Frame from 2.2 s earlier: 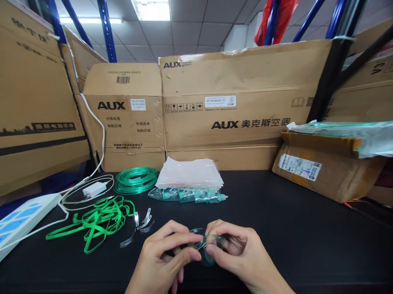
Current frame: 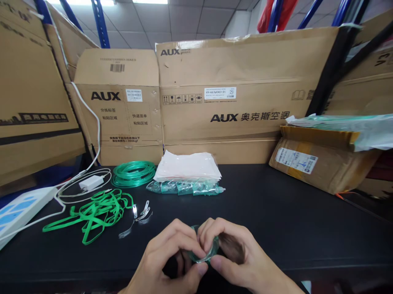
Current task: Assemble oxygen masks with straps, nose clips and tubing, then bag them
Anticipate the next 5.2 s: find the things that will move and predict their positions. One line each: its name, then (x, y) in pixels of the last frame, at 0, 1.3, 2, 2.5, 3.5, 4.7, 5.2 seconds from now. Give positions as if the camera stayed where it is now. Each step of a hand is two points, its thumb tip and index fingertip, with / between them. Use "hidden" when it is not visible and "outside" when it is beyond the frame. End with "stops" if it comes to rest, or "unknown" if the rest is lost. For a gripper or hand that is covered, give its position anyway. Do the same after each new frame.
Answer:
clear green oxygen mask with nose clip: (204, 245) (206, 252) (205, 253) (204, 254) (208, 258) (200, 246) (202, 243)
left hand: (200, 263)/(204, 259) (206, 260)/(203, 236) (204, 256)/(202, 243) (203, 249)/(201, 243) (202, 255)/(203, 269) (200, 248)/(191, 236) (192, 252)/(199, 242)
right hand: (207, 258)/(208, 256) (208, 276)/(215, 269) (206, 272)/(210, 277) (204, 265)/(212, 282) (201, 265)/(206, 272) (212, 251)/(198, 240) (212, 237)/(207, 243)

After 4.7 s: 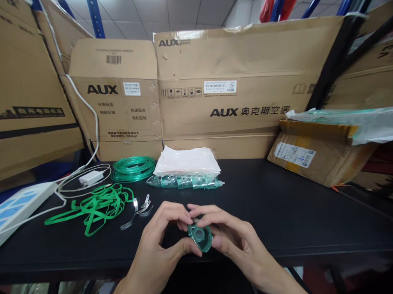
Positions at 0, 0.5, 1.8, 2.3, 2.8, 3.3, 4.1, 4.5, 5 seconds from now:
clear green oxygen mask with nose clip: (200, 235) (202, 233) (195, 230) (204, 235) (202, 236) (202, 239) (202, 221) (196, 225) (202, 219)
left hand: (200, 237)/(191, 226) (193, 241)/(199, 231) (187, 238)/(196, 243) (201, 242)/(204, 221) (196, 234)/(200, 224) (196, 235)/(199, 231) (189, 226)/(187, 229) (186, 219)/(195, 228) (196, 230)/(201, 223)
right hand: (212, 239)/(198, 229) (212, 226)/(207, 232) (201, 245)/(202, 240) (204, 253)/(209, 245) (203, 244)/(204, 254) (207, 243)/(207, 265) (198, 242)/(204, 211) (195, 239)/(193, 217) unknown

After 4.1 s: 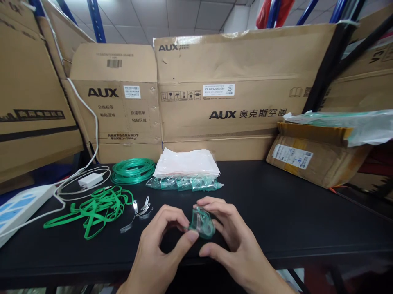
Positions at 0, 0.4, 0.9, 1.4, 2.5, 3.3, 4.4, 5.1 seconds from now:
clear green oxygen mask with nose clip: (202, 223) (196, 227) (202, 221) (196, 225) (219, 218) (244, 217) (227, 213) (222, 215)
green elastic strap: hidden hidden hidden hidden (203, 187) (202, 199) (197, 202) (194, 205)
left hand: (189, 228)/(187, 231) (186, 221)/(195, 230) (195, 232)/(201, 225) (113, 218)/(112, 219) (192, 172)/(191, 176) (197, 227)/(225, 227) (210, 220)/(215, 227) (210, 222)/(215, 231)
right hand: (198, 244)/(203, 212) (195, 241)/(193, 219) unknown

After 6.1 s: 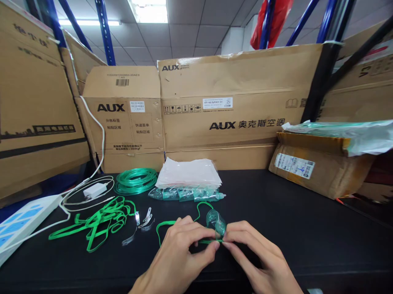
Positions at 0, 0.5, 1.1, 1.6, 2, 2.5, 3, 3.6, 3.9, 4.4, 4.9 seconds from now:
clear green oxygen mask with nose clip: (216, 223) (215, 222) (216, 222) (215, 223) (219, 233) (219, 235) (221, 221) (217, 224) (215, 231) (215, 234) (214, 239)
green elastic strap: (198, 222) (206, 231) (214, 237) (217, 240) (215, 248) (191, 251) (199, 241) (196, 246) (195, 250) (194, 254) (195, 261)
left hand: (215, 241)/(222, 241) (212, 239)/(220, 240) (212, 238)/(218, 239) (212, 241)/(219, 239) (201, 229)/(210, 233) (209, 204)/(215, 208) (199, 200)/(202, 202) (197, 219)/(203, 220) (197, 220)/(204, 221) (197, 220)/(203, 223) (202, 227)/(209, 227)
right hand: (228, 241)/(222, 245) (228, 243)/(224, 232) (235, 234)/(230, 242) (235, 233)/(231, 208) (221, 243)/(216, 224) (222, 247)/(215, 227) (222, 228)/(216, 211) (215, 232)/(209, 211) (212, 238)/(208, 221) (209, 244)/(205, 224) (210, 243)/(207, 223)

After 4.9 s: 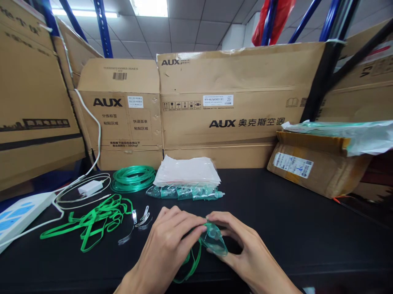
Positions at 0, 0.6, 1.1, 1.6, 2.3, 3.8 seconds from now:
clear green oxygen mask with nose clip: (213, 238) (215, 249) (215, 247) (213, 248) (208, 241) (212, 223)
green elastic strap: (193, 261) (201, 238) (198, 243) (199, 242) (208, 231) (186, 215)
left hand: (202, 226)/(208, 227) (207, 234)/(215, 227) (209, 243)/(211, 236) (206, 238)/(209, 238) (198, 233)/(206, 233) (203, 231)/(209, 220)
right hand: (209, 243)/(206, 222) (213, 232)/(208, 237) (214, 235)/(211, 242) (216, 232)/(214, 239) (234, 216)/(231, 220) (211, 232)/(206, 219)

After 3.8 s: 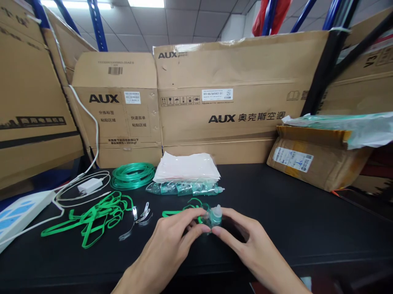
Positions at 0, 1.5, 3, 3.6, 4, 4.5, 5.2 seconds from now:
clear green oxygen mask with nose clip: (212, 218) (216, 223) (211, 225) (211, 225) (211, 225) (212, 225) (256, 212)
green elastic strap: (186, 210) (194, 216) (189, 217) (189, 217) (189, 217) (190, 217) (234, 206)
coil of green tubing: hidden hidden (133, 171) (134, 168) (128, 159) (145, 173) (195, 213)
left hand: (203, 225)/(209, 215) (171, 217)/(189, 214) (147, 173)/(146, 171) (144, 164)/(142, 163) (138, 155)/(136, 154) unknown
right hand: (211, 226)/(206, 214) (210, 226)/(205, 208) (211, 234)/(203, 212) (212, 232)/(203, 211) (211, 233)/(203, 211) (211, 233)/(203, 212) (254, 215)/(244, 200)

